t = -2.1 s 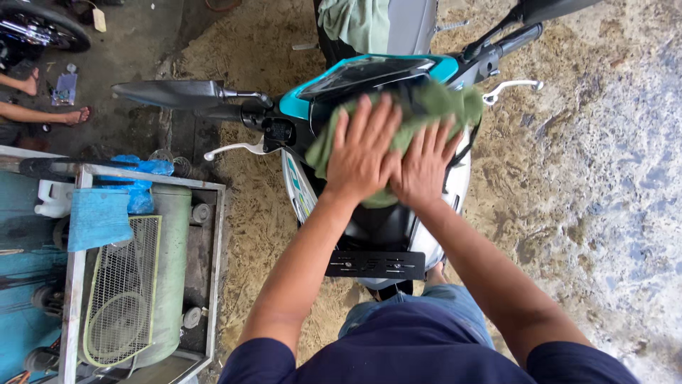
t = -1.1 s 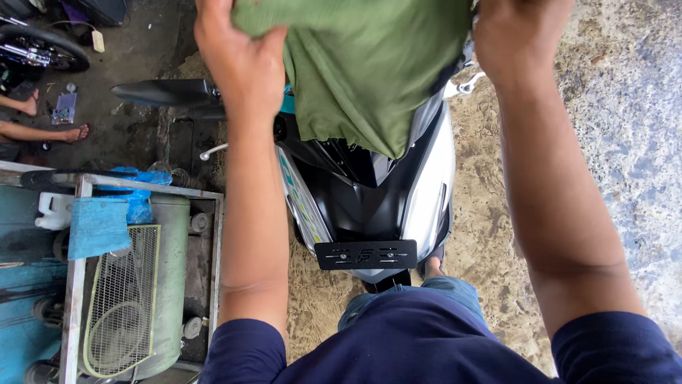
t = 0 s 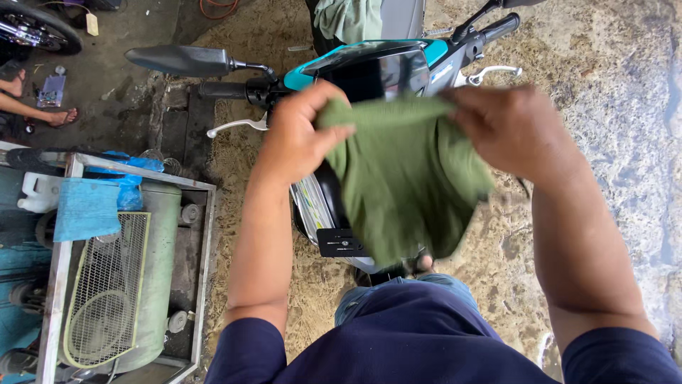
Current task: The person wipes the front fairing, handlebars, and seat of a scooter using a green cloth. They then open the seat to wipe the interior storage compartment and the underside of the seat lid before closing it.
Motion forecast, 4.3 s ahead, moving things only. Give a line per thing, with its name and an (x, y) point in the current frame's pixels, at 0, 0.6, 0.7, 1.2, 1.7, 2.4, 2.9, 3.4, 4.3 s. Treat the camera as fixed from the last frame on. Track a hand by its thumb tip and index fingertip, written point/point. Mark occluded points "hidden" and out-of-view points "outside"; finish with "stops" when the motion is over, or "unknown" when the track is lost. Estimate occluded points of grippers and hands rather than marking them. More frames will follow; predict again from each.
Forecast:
green and grey cloth: (405, 171) (364, 81) (367, 77) (400, 103) (411, 100) (412, 108) (403, 94) (379, 68) (347, 92)
left hand: (355, 132)/(347, 116) (363, 134)/(345, 112) (359, 102)/(340, 93) (396, 135)/(396, 112) (405, 135)/(412, 106) (397, 143)/(407, 117) (396, 123)/(394, 94) (350, 99)/(313, 81) (281, 144)/(305, 113)
right hand: (454, 118)/(441, 108) (366, 121)/(383, 78) (369, 93)/(390, 55) (411, 111)/(435, 84) (427, 113)/(436, 94) (438, 119)/(416, 111) (415, 112)/(435, 97) (337, 91)/(327, 49) (316, 135)/(303, 107)

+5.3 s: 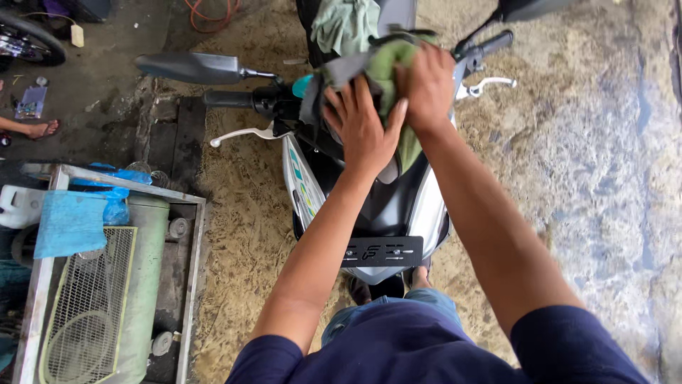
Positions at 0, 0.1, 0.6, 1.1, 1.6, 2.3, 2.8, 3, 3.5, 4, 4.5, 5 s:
green and grey cloth: (378, 87) (392, 95) (406, 226) (392, 177) (385, 127) (433, 132) (441, 175) (498, 163) (438, 165) (501, 111) (464, 126) outside
left hand: (401, 107)/(358, 76) (395, 140)/(369, 98) (388, 228)/(395, 205) (374, 182)/(389, 175) (340, 162)/(345, 149) (400, 212)/(387, 181) (411, 171)/(403, 161) (467, 180)/(452, 155) (399, 147)/(398, 143) (453, 133)/(458, 130) (438, 123)/(438, 117) outside
right hand: (396, 68)/(409, 54) (423, 84)/(438, 75) (412, 195)/(404, 205) (384, 201)/(405, 162) (393, 149)/(388, 117) (444, 112)/(451, 100) (441, 184)/(435, 165) (513, 149)/(486, 121) (478, 191)/(462, 180) (529, 73)/(508, 65) (494, 121)/(480, 111) outside

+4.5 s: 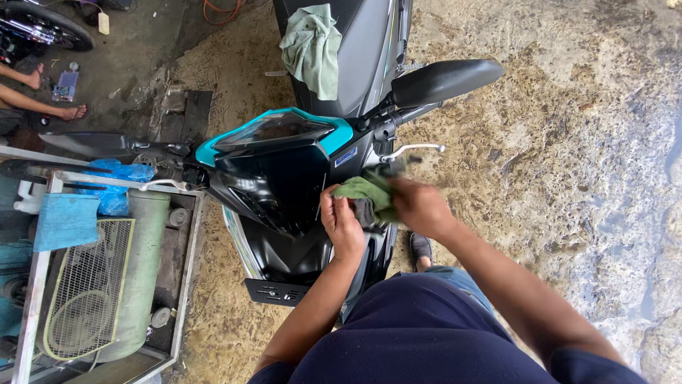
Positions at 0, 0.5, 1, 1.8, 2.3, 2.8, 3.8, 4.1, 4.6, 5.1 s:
green and grey cloth: (370, 196) (437, 80) (392, 93) (404, 105) (380, 127) (394, 181) (321, 225) (314, 250) (220, 188) (215, 168)
left hand: (339, 194)/(342, 186) (405, 87)/(398, 63) (385, 117)/(373, 94) (363, 121)/(365, 108) (361, 124)/(363, 117) (359, 181)/(363, 178) (290, 258)/(290, 257) (282, 261)/(282, 262) (226, 212)/(224, 221) (223, 193)/(236, 178)
right hand: (402, 194)/(394, 179) (457, 88)/(477, 55) (399, 102)/(408, 86) (405, 106)/(417, 84) (387, 126)/(386, 116) (395, 169)/(389, 156) (340, 216)/(334, 193) (331, 243)/(322, 222) (220, 222)/(207, 198) (202, 211)/(181, 188)

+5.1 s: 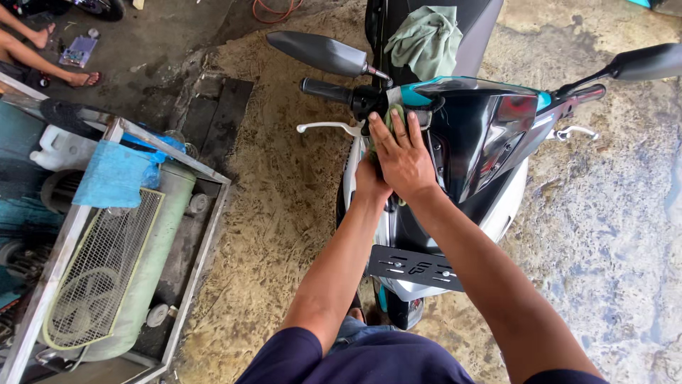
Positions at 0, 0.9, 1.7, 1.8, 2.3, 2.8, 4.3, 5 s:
green and grey cloth: (392, 115) (317, 67) (363, 81) (364, 83) (386, 100) (404, 146) (462, 197) (443, 197)
left hand: (369, 149)/(386, 135) (277, 100)/(256, 74) (376, 125)/(375, 88) (366, 127)/(360, 88) (390, 141)/(394, 106) (401, 179)/(391, 153) (423, 201)/(411, 169) (412, 184)/(401, 154)
right hand: (386, 153)/(376, 124) (385, 71)/(388, 47) (375, 85)/(384, 51) (375, 101)/(382, 64) (402, 139)/(405, 129) (409, 179)/(416, 161) (478, 180)/(497, 151) (461, 192)/(481, 170)

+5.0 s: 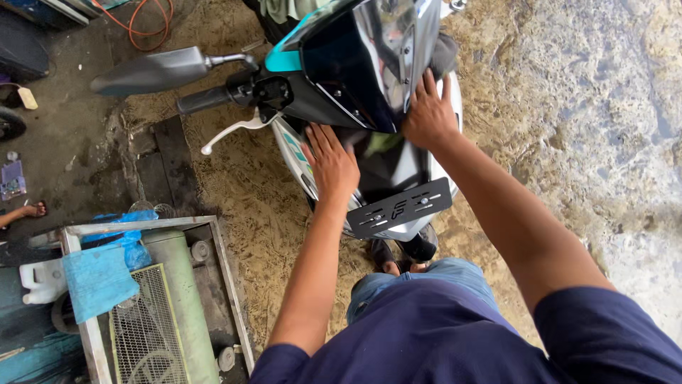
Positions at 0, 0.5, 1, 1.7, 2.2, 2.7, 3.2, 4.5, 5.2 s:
green and grey cloth: (386, 141) (372, 141) (373, 138) (373, 153) (412, 125) (432, 123) (519, 31) outside (355, 2)
left hand: (349, 146)/(323, 124) (342, 141)/(317, 119) (323, 125)/(308, 111) (367, 167)/(342, 151) (391, 164)/(370, 159) (425, 175)/(414, 177) (506, 61)/(457, 47) outside outside
right hand: (401, 126)/(409, 93) (394, 143)/(410, 110) (404, 120)/(402, 79) (408, 122)/(414, 98) (428, 108)/(418, 84) (451, 106)/(447, 103) outside/(570, 3) outside (389, 14)/(377, 27)

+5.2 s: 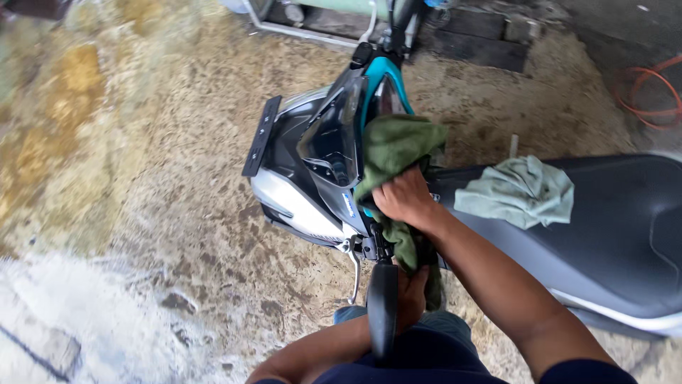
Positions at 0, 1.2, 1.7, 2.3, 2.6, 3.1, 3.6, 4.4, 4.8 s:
green and grey cloth: (400, 158) (390, 106) (396, 128) (414, 149) (397, 128) (407, 150) (417, 147) (418, 154) (423, 142)
left hand: (426, 268)/(423, 244) (445, 197)/(409, 178) (425, 197)/(393, 185) (421, 199)/(398, 175) (428, 194)/(400, 170) (409, 213)/(401, 205) (387, 213)/(386, 202) (366, 194)/(356, 187) (350, 191)/(345, 188)
right hand: (374, 180)/(371, 165) (361, 165)/(371, 164) (387, 177)/(372, 155) (402, 166)/(396, 140) (395, 155)/(385, 137) (401, 177)/(390, 162) (404, 111)/(393, 119) (419, 105)/(400, 105) (419, 82)/(396, 86)

